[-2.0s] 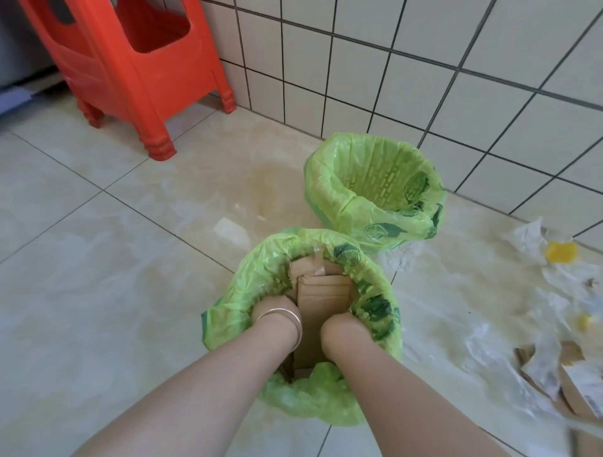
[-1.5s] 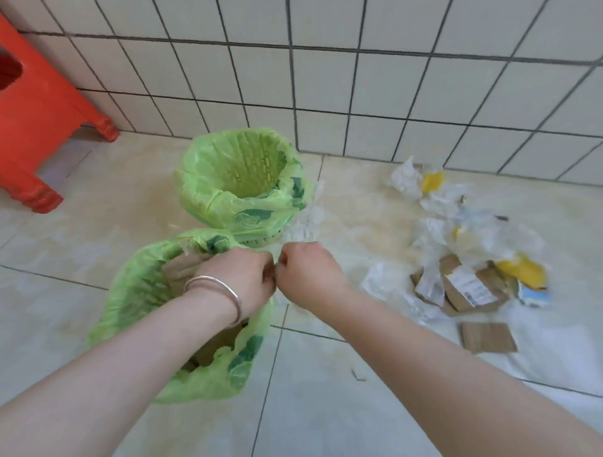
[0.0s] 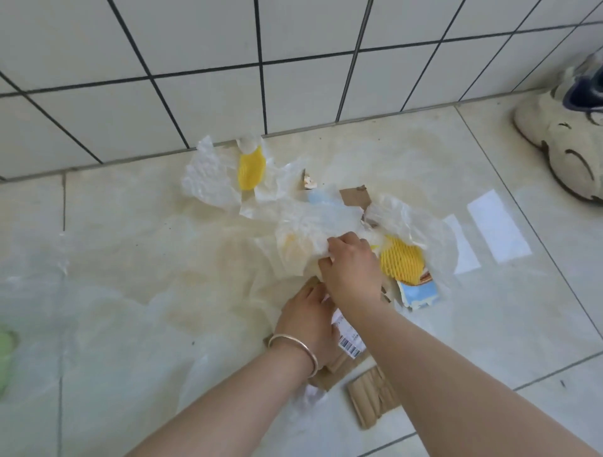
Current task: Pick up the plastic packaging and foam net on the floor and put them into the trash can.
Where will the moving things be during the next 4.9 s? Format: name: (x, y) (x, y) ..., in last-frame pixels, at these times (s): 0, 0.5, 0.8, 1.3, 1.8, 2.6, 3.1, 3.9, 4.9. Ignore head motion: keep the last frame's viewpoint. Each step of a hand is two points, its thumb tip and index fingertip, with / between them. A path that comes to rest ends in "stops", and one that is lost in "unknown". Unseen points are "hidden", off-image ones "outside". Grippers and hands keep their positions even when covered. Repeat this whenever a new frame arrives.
torn light blue carton scrap: (318, 195) (318, 195) (318, 195) (320, 203) (337, 246) (340, 270) (299, 328) (327, 403) (355, 382)
small brown cardboard square: (356, 198) (356, 198) (356, 198) (352, 202) (367, 253) (404, 288) (344, 368) (375, 432) (405, 422)
cardboard piece with shipping label: (347, 337) (347, 337) (347, 337) (347, 337) (347, 337) (347, 337) (347, 337) (342, 379) (383, 367)
creased corrugated cardboard scrap: (373, 396) (373, 396) (373, 396) (373, 396) (373, 396) (373, 396) (373, 396) (393, 387) (389, 448)
split yellow foam net: (297, 250) (269, 242) (222, 233) (190, 229) stops
crumpled clear plastic bag: (292, 250) (193, 272) (138, 279) stops
thin clear plastic film: (325, 221) (321, 233) (284, 233) (237, 251) stops
small clear plastic scrap: (296, 352) (296, 352) (296, 352) (296, 352) (296, 352) (296, 352) (296, 352) outside outside
left hand: (332, 314)/(339, 288) (323, 278)/(314, 239) (290, 265)/(263, 226) (345, 250)/(358, 227) (333, 252)/(309, 225) (331, 264)/(321, 265) (298, 325)/(292, 326) (325, 404)/(329, 391) outside/(331, 387)
right hand: (334, 257)/(332, 251) (343, 238)/(357, 208) (362, 249)/(359, 230) (331, 241)/(333, 206) (353, 269)/(375, 255) (406, 288)/(398, 293) (347, 355)/(343, 364) (381, 424)/(396, 396) (405, 417)/(402, 398)

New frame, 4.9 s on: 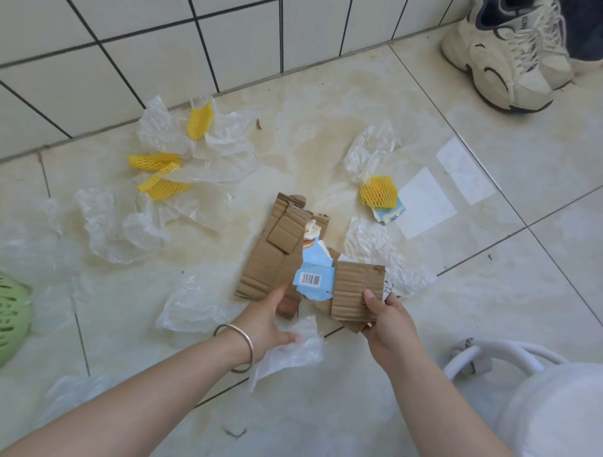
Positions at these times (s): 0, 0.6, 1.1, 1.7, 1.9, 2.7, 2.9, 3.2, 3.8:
torn light blue carton scrap: (316, 270) (298, 284) (253, 238) (298, 230) (296, 235) (294, 235) (282, 232) (244, 220) (42, 299)
small brown cardboard square: (357, 292) (341, 300) (338, 282) (377, 255) (386, 231) (361, 208) (364, 207) (334, 217) (153, 276)
cardboard piece with shipping label: (344, 267) (317, 286) (289, 246) (326, 240) (325, 246) (325, 244) (316, 237) (282, 219) (56, 258)
long brown cardboard piece: (280, 253) (280, 253) (280, 253) (288, 273) (290, 275) (286, 279) (285, 278) (262, 267) (126, 384)
creased corrugated cardboard scrap: (354, 323) (354, 272) (334, 309) (395, 236) (398, 258) (378, 248) (372, 245) (363, 240) hidden
blue and orange carton scrap: (388, 212) (388, 212) (388, 212) (388, 212) (396, 208) (362, 182) (369, 178) (329, 182) (171, 194)
wide yellow foam net sleeve: (379, 192) (379, 192) (379, 192) (379, 192) (379, 192) (344, 173) (334, 165) stops
small clear plastic scrap: (290, 351) (283, 390) stops
left hand: (302, 337)/(300, 284) (311, 284)/(313, 292) (262, 234)/(260, 233) (304, 229)/(284, 219) (300, 236)/(285, 224) (299, 236)/(292, 223) (291, 231)/(285, 221) (258, 219)/(247, 210) (58, 292)/(34, 299)
right hand: (361, 294)/(358, 282) (349, 299)/(340, 291) (347, 279)/(351, 289) (387, 249)/(414, 238) (397, 223)/(395, 227) (368, 196)/(367, 195) (372, 194)/(375, 199) (344, 204)/(349, 188) (154, 252)/(157, 251)

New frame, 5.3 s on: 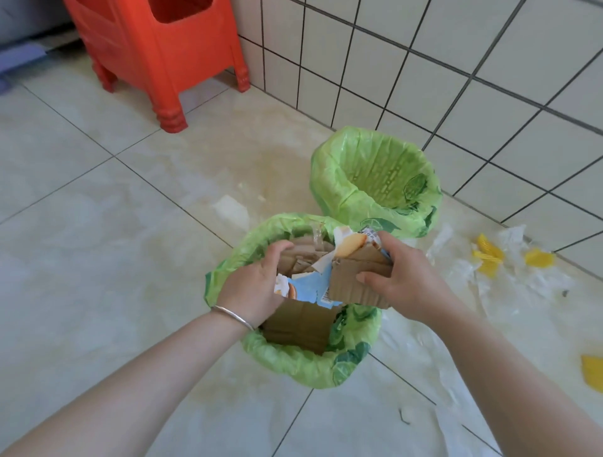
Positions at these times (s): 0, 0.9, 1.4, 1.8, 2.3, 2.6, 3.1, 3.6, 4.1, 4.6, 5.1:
torn light blue carton scrap: (309, 285) (299, 294) (294, 298) (287, 297) (277, 296) stops
long brown cardboard piece: (303, 259) (315, 285) (296, 262) (277, 282) stops
soft clear plastic wrapper: (453, 378) (453, 378) (453, 378) (453, 378) (453, 378) (453, 378) (453, 378) (429, 364) (505, 403) (516, 415) (555, 435)
small clear plastic scrap: (457, 433) (457, 433) (457, 433) (457, 433) (457, 433) (457, 433) (457, 433) (457, 433) (457, 433) outside (463, 449)
small whitish plastic wrapper: hidden hidden (390, 316) (390, 316) (390, 316) (390, 316) (390, 316) (399, 345) (473, 406) (486, 434) outside
left hand: (279, 283)/(286, 237) (275, 320)/(295, 251) (294, 284)/(299, 237) (439, 291)/(443, 272) (453, 350)/(462, 332) (441, 366)/(448, 350) (401, 348)/(391, 300) (386, 353)/(379, 345) (453, 412)/(451, 389) outside/(457, 453) outside/(457, 451)
right hand: (357, 272)/(369, 260) (281, 319)/(277, 289) (291, 304)/(289, 267) (440, 304)/(432, 281) (482, 367)/(478, 346) (482, 394)/(495, 368) (438, 403)/(480, 387) (444, 416)/(438, 401) (516, 414)/(524, 421) outside/(540, 436) (583, 438)/(577, 449)

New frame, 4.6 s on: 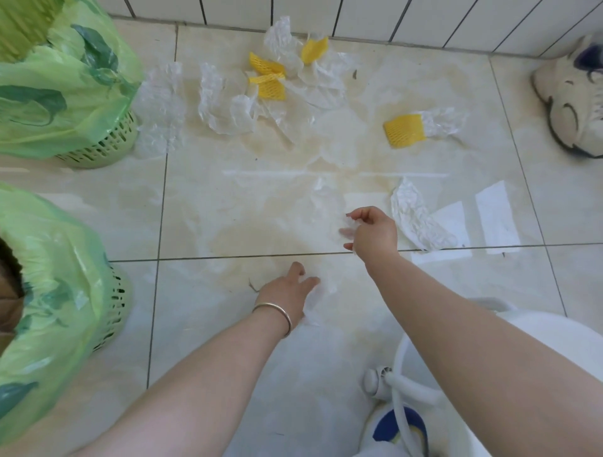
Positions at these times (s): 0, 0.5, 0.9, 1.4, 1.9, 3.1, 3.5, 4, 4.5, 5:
wrinkled white plastic wrapper: (417, 217) (417, 217) (415, 213) (384, 209) (219, 93) hidden hidden hidden hidden hidden
soft clear plastic wrapper: (334, 215) (372, 207) (387, 216) (367, 212) (223, 99) hidden hidden hidden hidden hidden
small clear plastic scrap: (311, 303) (341, 261) (338, 215) (307, 222) outside hidden hidden hidden hidden hidden
small whitish plastic wrapper: (298, 255) (327, 265) (321, 231) (296, 239) (165, 65) hidden hidden hidden hidden hidden
left hand: (298, 308)/(315, 278) (320, 278)/(316, 276) (312, 247)/(310, 251) (287, 251)/(305, 242) (172, 72)/(193, 100) (11, 11)/(12, 23) outside outside (210, 88)/(203, 76) (177, 128)/(176, 90)
right hand: (363, 234)/(349, 219) (382, 196)/(384, 207) (387, 215)/(426, 209) (367, 217)/(371, 220) (229, 123)/(198, 91) (2, 48)/(22, 36) outside outside/(179, 9) (269, 52)/(267, 67) (219, 98)/(223, 77)

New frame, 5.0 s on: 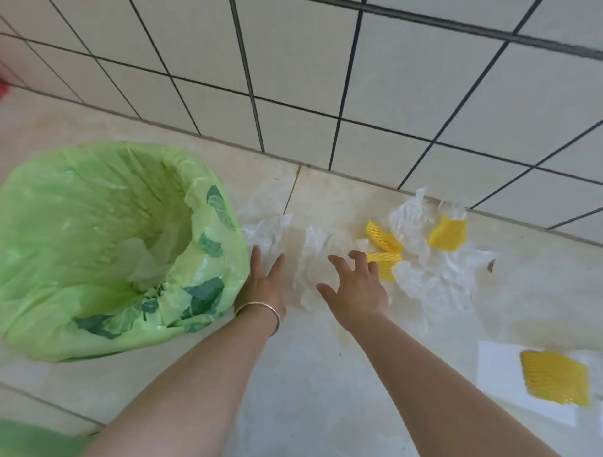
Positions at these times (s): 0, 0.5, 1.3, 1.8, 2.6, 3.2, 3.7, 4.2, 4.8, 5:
small yellow foam net: (448, 234) (448, 234) (448, 234) (438, 237) (499, 216) (115, 51) hidden hidden (147, 216) (147, 216)
crumpled clear plastic bag: (318, 264) (305, 284) (465, 291) (482, 272) (514, 237) (142, 102) hidden hidden hidden hidden
clear bubble plastic sheet: (266, 240) (266, 281) (388, 242) (396, 234) (411, 220) (154, 138) hidden hidden hidden hidden
crumpled whitish plastic wrapper: (411, 219) (411, 219) (411, 219) (410, 230) (434, 214) (130, 111) hidden hidden hidden hidden
crumpled translucent plastic wrapper: (445, 276) (445, 276) (445, 276) (468, 255) (517, 230) (89, 58) hidden hidden hidden hidden
left hand: (265, 293)/(278, 247) (257, 288)/(256, 282) (414, 242)/(414, 240) (423, 264)/(429, 226) (456, 215)/(438, 230) (130, 104)/(66, 7) (83, 178)/(101, 166) (140, 234)/(143, 201) (339, 235)/(349, 213) (358, 282)/(358, 252)
right hand: (321, 279)/(332, 249) (304, 297)/(312, 288) (444, 281)/(488, 255) (429, 273)/(443, 234) (480, 213)/(488, 230) (77, 86)/(79, 37) (102, 180)/(108, 188) (152, 244)/(152, 208) (361, 249)/(365, 226) (411, 308)/(423, 287)

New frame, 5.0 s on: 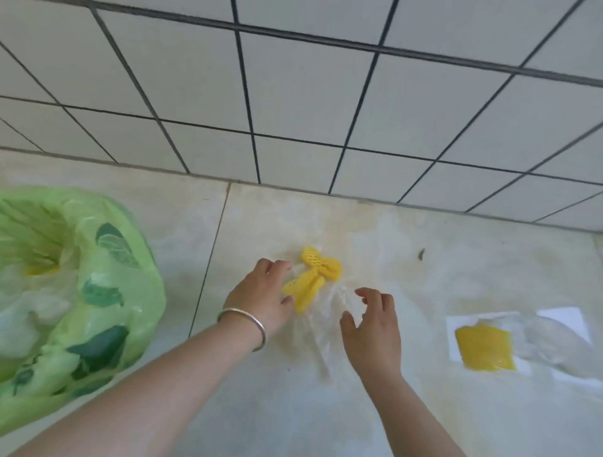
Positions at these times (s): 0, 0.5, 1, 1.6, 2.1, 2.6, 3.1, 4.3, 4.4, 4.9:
split yellow foam net: (312, 278) (324, 271) (279, 278) (325, 337) (474, 347) (466, 363) (475, 371) (401, 374) (390, 358) (296, 257)
wide yellow foam net sleeve: (484, 347) (484, 347) (484, 347) (484, 347) (484, 347) (484, 347) (498, 343) (411, 346) (397, 324) (278, 209)
clear plastic bag: (546, 341) (546, 341) (546, 341) (546, 341) (546, 341) (546, 341) (546, 341) (456, 340) (407, 330) (306, 215)
thin clear plastic film: (320, 325) (322, 311) (345, 298) (396, 356) (555, 367) (556, 372) (544, 388) (443, 343) (418, 335) (307, 216)
left hand: (292, 294)/(291, 264) (315, 277)/(326, 263) (279, 259)/(279, 257) (328, 321)/(324, 322) (500, 326)/(498, 319) (501, 351)/(487, 318) (507, 363)/(482, 316) (403, 358)/(405, 360) (394, 337)/(397, 343) (290, 211)/(288, 217)
right hand: (346, 311)/(356, 288) (326, 344)/(332, 322) (377, 321)/(362, 304) (432, 357)/(412, 366) (537, 340)/(549, 366) (547, 381)/(558, 344) (542, 402)/(549, 355) (443, 359)/(451, 351) (422, 344)/(426, 326) (303, 213)/(287, 203)

